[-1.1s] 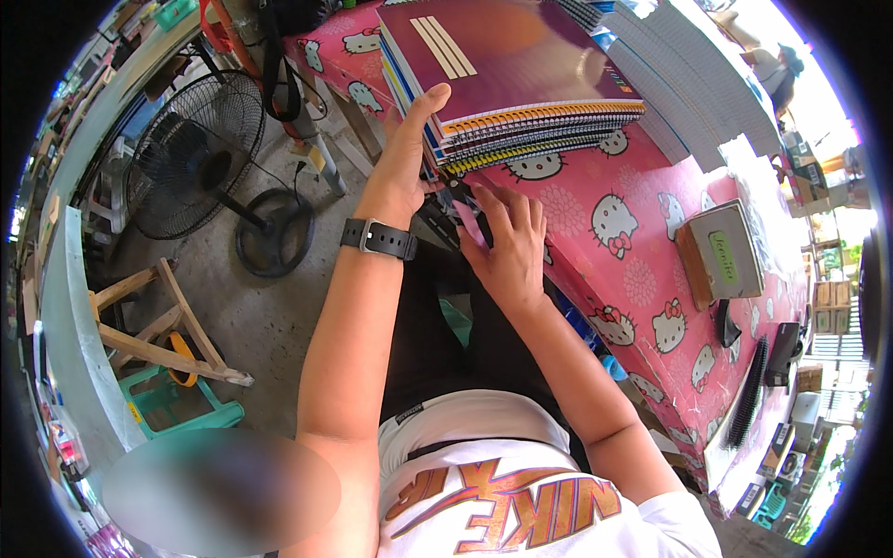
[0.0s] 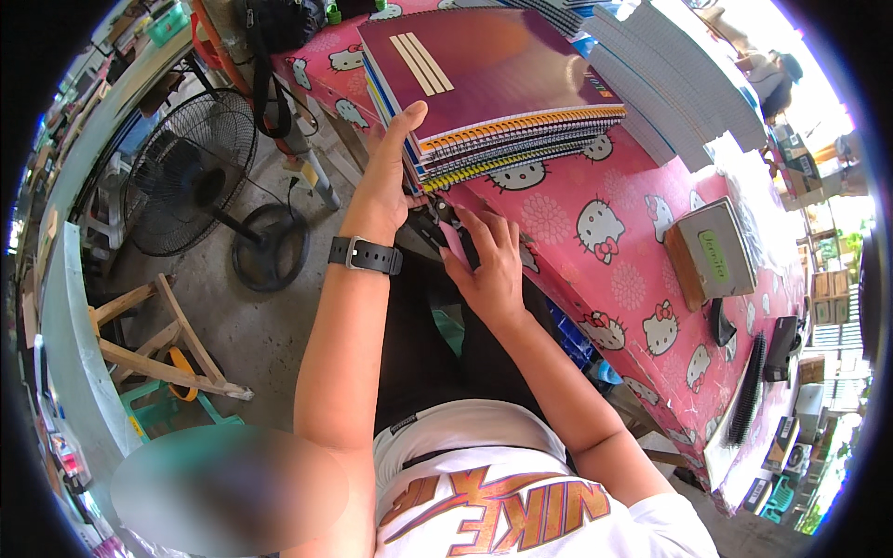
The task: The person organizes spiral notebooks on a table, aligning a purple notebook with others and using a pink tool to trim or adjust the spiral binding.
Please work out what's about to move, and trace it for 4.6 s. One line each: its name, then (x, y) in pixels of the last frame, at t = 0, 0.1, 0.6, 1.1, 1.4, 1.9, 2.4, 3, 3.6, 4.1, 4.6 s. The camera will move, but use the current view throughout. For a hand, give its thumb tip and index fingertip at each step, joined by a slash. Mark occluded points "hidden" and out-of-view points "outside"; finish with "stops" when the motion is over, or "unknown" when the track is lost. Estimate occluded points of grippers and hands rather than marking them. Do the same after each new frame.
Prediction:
pink-handled cutting pliers: (449, 232) (451, 229) (448, 233) (446, 233) (446, 233) (442, 233) (450, 231) (451, 243) (638, 266) (637, 284) (637, 284)
left hand: (415, 102)/(409, 119) (413, 103)/(408, 120) (413, 100)/(407, 117) (417, 105)/(407, 117) (418, 102)/(410, 116) (412, 103)/(411, 117) (416, 103)/(412, 121) (418, 103)/(408, 117) (409, 100)/(417, 122) (369, 93)/(392, 105) (347, 91)/(363, 102)
right hand: (449, 253)/(462, 208) (452, 249)/(459, 214) (442, 257)/(457, 210) (444, 254)/(458, 211) (443, 253)/(457, 210) (441, 253)/(454, 208) (449, 241)/(442, 228) (459, 229)/(436, 228) (625, 284)/(645, 255) (657, 325)/(674, 311) (671, 351)/(676, 346)

